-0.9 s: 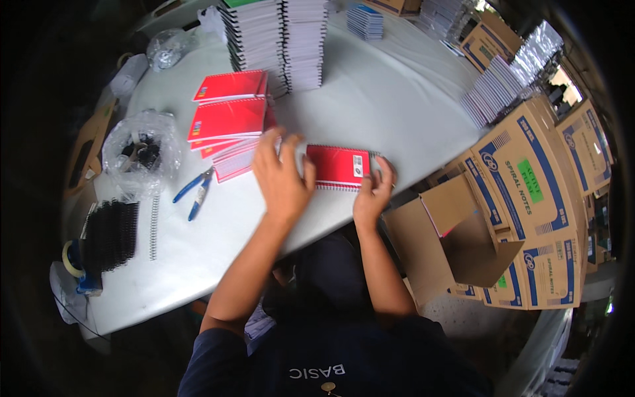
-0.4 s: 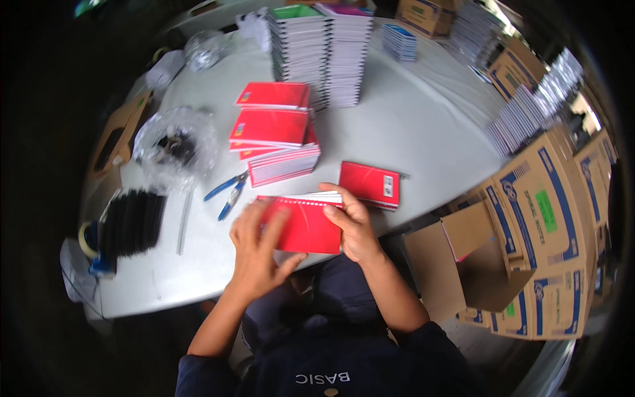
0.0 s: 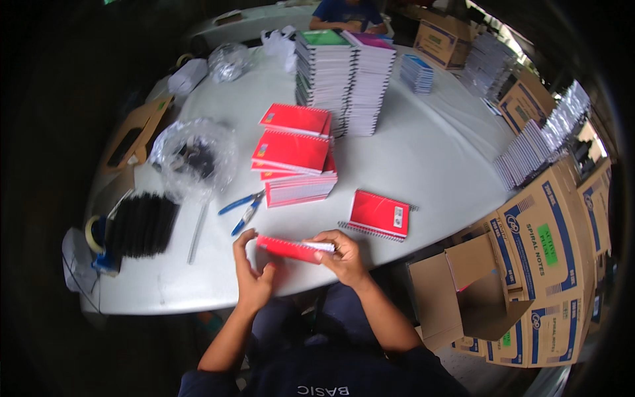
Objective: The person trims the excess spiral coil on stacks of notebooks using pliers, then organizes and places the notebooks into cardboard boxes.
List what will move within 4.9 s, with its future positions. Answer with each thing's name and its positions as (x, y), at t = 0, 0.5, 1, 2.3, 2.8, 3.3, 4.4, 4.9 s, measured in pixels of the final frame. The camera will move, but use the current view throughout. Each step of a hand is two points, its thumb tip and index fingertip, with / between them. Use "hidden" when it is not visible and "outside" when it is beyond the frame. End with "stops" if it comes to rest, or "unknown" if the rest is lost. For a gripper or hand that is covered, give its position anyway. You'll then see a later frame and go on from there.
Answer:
red notebook with punched holes: (295, 249) (297, 255) (304, 251) (298, 254) (281, 273) (285, 269) (273, 292) (285, 287)
black spiral coil: (198, 231) (209, 210) (206, 275) (250, 222) (241, 249) (211, 266) hidden (217, 265)
left hand: (271, 262)/(252, 232) (211, 217)/(206, 199) (215, 233)/(223, 224) (262, 255)/(257, 243) (278, 304)/(260, 266) (247, 268)/(243, 258) (271, 303)/(226, 253) (277, 304)/(243, 266)
right hand: (316, 254)/(315, 240) (307, 259)/(300, 245) (313, 255)/(306, 240) (305, 261)/(298, 248) (293, 276)/(284, 261) (294, 275)/(285, 262) (287, 292)/(270, 281) (292, 287)/(282, 275)

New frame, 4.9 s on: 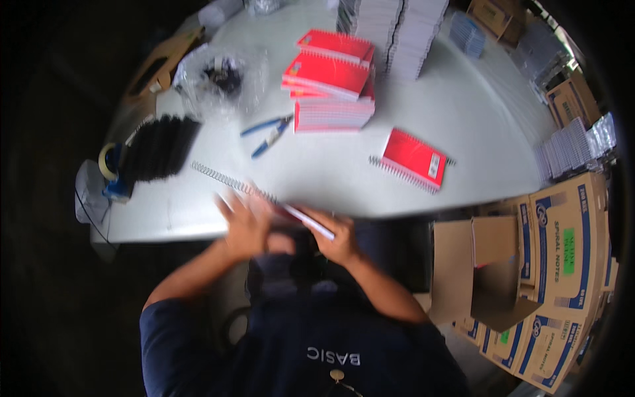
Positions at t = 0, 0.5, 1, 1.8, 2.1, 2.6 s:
red notebook with punched holes: (303, 219) (307, 193) (309, 191) (306, 204) (298, 223) (299, 221)
black spiral coil: (230, 182) (257, 187) (266, 179) (264, 180) (237, 190) (254, 190)
left hand: (291, 237)/(260, 190) (269, 191)/(271, 178) (264, 173)/(257, 184) (293, 207)/(265, 146) (290, 236)/(270, 185) (305, 250)/(271, 194)
right hand: (311, 221)/(302, 204) (319, 197)/(311, 187) (320, 196)/(314, 186) (317, 209)/(309, 194) (307, 223)/(297, 206) (309, 227)/(298, 205)

